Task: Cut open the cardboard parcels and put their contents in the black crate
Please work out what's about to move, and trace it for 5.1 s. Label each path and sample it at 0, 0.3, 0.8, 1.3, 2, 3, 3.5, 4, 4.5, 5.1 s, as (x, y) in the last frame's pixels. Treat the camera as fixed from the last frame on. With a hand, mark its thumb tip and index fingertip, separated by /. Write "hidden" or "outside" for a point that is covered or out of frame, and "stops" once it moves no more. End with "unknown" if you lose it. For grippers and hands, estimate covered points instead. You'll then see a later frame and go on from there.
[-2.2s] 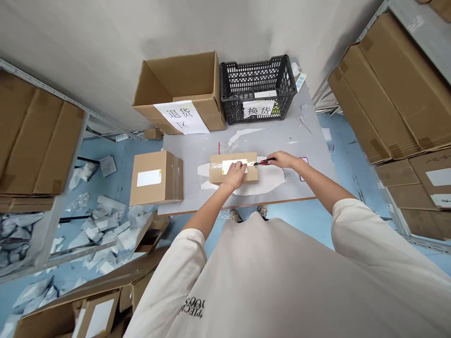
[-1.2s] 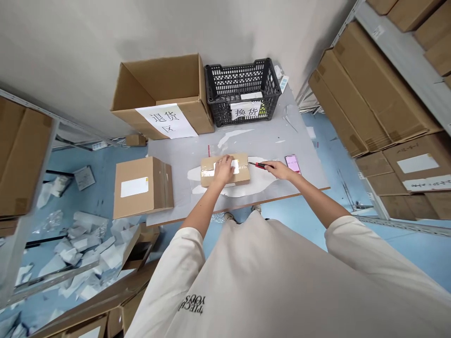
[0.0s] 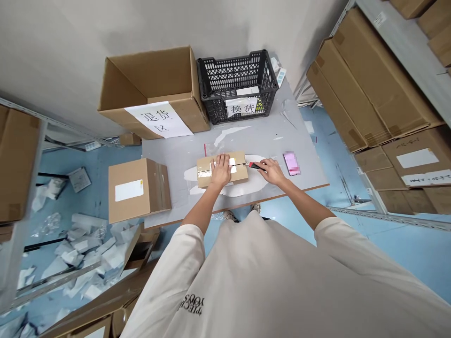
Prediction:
small oblong cardboard parcel: (222, 170) (223, 170) (223, 170) (223, 171) (239, 174) (241, 166) (244, 175) (243, 165) stops
red and black utility knife: (256, 165) (259, 163) (265, 154) (255, 161) (266, 158) (269, 164) (273, 164) (268, 153) (243, 158) (234, 162)
left hand: (230, 165)/(229, 154) (230, 165)/(229, 154) (231, 164)/(229, 153) (223, 178)/(216, 164) (226, 176)/(217, 164) (233, 185)/(220, 174) (223, 179)/(215, 174) (227, 179)/(224, 168) (233, 183)/(230, 169) (232, 183)/(231, 170)
right hand: (259, 169)/(254, 163) (261, 167)/(256, 161) (264, 160)/(261, 154) (255, 165)/(254, 160) (263, 161)/(266, 157) (266, 165)/(268, 164) (269, 161)/(272, 161) (266, 152)/(266, 150) (243, 160)/(241, 160) (231, 165)/(231, 163)

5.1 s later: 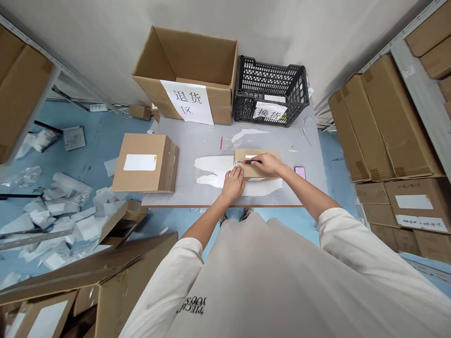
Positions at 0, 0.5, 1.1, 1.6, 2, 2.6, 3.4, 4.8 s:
red and black utility knife: (251, 161) (250, 162) (266, 161) (290, 163) (295, 160) (287, 162) (292, 174) (287, 168)
left hand: (244, 182)/(245, 169) (243, 182)/(245, 169) (242, 181)/(244, 169) (243, 178)/(243, 168) (252, 177)/(252, 165) (256, 179)/(259, 164) (257, 179)/(260, 164) (258, 161)/(258, 150)
right hand: (248, 164)/(248, 162) (251, 163)/(248, 162) (266, 163)/(266, 165) (292, 164)/(291, 166) (298, 160)/(298, 165) (290, 163)/(287, 164) (292, 174)/(290, 176) (290, 171)/(287, 166)

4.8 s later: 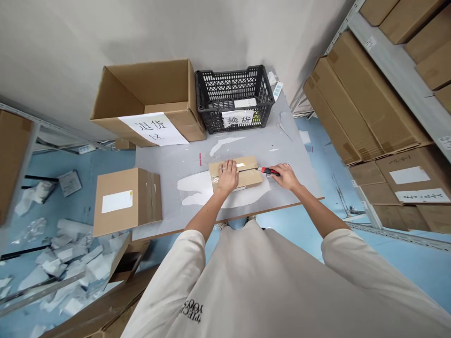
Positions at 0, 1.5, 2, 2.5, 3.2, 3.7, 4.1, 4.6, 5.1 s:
small oblong cardboard parcel: (235, 174) (237, 176) (231, 178) (233, 179) (222, 178) stops
red and black utility knife: (268, 171) (254, 170) (248, 180) (248, 159) (250, 181) (258, 176) (254, 175) (261, 184) (261, 188)
left hand: (237, 172)/(235, 160) (227, 182)/(225, 176) (225, 179)/(225, 167) (249, 188)/(239, 170) (233, 192)/(238, 174) (233, 194)/(236, 179) stops
right hand: (271, 174)/(268, 169) (254, 175)/(255, 171) (248, 184)/(249, 181) (247, 163)/(250, 161) (248, 181)/(250, 180) (260, 179)/(259, 178) (255, 178)/(255, 177) (257, 186)/(257, 186) (254, 190)/(256, 190)

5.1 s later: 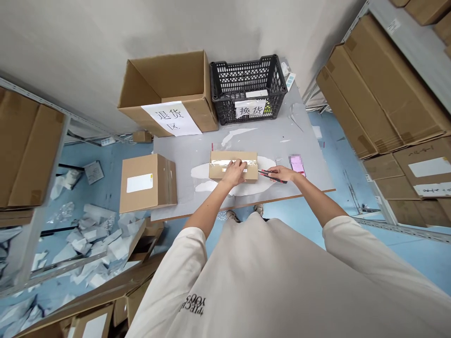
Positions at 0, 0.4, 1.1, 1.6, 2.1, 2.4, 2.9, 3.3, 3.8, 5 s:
red and black utility knife: (271, 175) (273, 169) (266, 168) (267, 167) (280, 155) (280, 167) (281, 167) (283, 170) (285, 173) (285, 173)
left hand: (243, 181)/(246, 167) (243, 167)/(244, 156) (240, 166)/(240, 152) (241, 167)/(239, 154) (239, 169)/(237, 157) (226, 176)/(224, 164) (214, 184)/(207, 176) (217, 180)/(208, 169) (221, 182)/(215, 174) (222, 197)/(223, 186)
right hand: (264, 177)/(266, 178) (271, 166)/(272, 169) (269, 172)/(266, 166) (268, 171)/(265, 165) (281, 161)/(280, 156) (279, 172)/(281, 171) (282, 172)/(284, 171) (260, 160)/(259, 158) (249, 150)/(248, 146) (258, 160)/(255, 144)

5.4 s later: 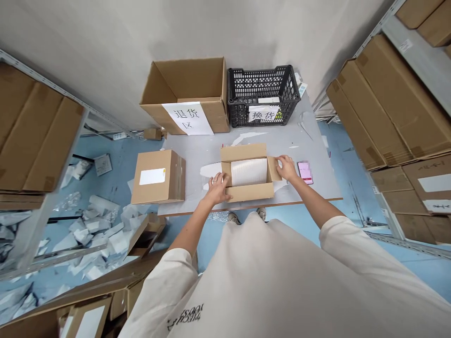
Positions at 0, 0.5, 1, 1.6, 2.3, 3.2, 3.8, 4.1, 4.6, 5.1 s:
small oblong cardboard parcel: (247, 173) (247, 173) (248, 174) (247, 174) (246, 173) (245, 172) (245, 172) (246, 173) (239, 161) (211, 145)
white translucent wrapping sheet: (249, 172) (249, 172) (246, 172) (246, 170) (300, 125) (279, 155) stops
small yellow picture book: hidden hidden hidden hidden (318, 138) (289, 167) stops
left hand: (231, 197)/(231, 177) (233, 191)/(232, 162) (235, 191)/(229, 161) stops
right hand: (278, 166)/(274, 159) (265, 162)/(258, 160) (254, 166)/(250, 165) (257, 161)/(257, 159) (325, 141)/(330, 141) (295, 168)/(299, 169) (280, 165)/(278, 164) (269, 170)/(265, 169) (261, 163)/(259, 158) (231, 150)/(230, 143)

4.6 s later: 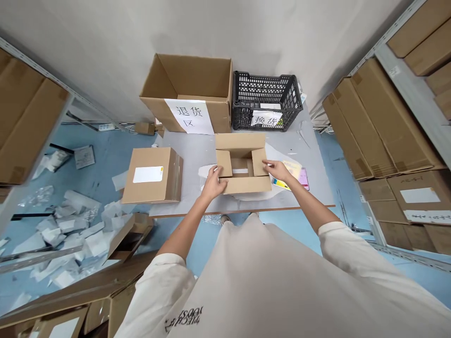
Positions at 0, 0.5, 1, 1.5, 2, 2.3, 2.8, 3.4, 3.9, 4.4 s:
small oblong cardboard parcel: (242, 164) (214, 146) (209, 146) stops
white translucent wrapping sheet: (280, 161) (280, 161) (280, 161) (280, 161) (274, 164) (270, 170) (266, 172) (261, 173) (245, 143) (214, 145)
left hand: (225, 181)/(223, 167) (200, 163)/(198, 151) (204, 158)/(204, 152) (258, 173)/(261, 167) (278, 185)/(280, 179) (278, 179)/(275, 172) (276, 175)/(273, 175) (256, 171)/(262, 171) (240, 150)/(244, 146) (206, 148)/(208, 147)
right hand: (263, 167)/(261, 162) (234, 152)/(233, 145) (233, 152)/(232, 146) (283, 171)/(280, 168) (289, 182)/(288, 178) (283, 181)/(280, 176) (279, 179)/(276, 178) (264, 168)/(264, 163) (244, 144)/(244, 141) (212, 147)/(212, 140)

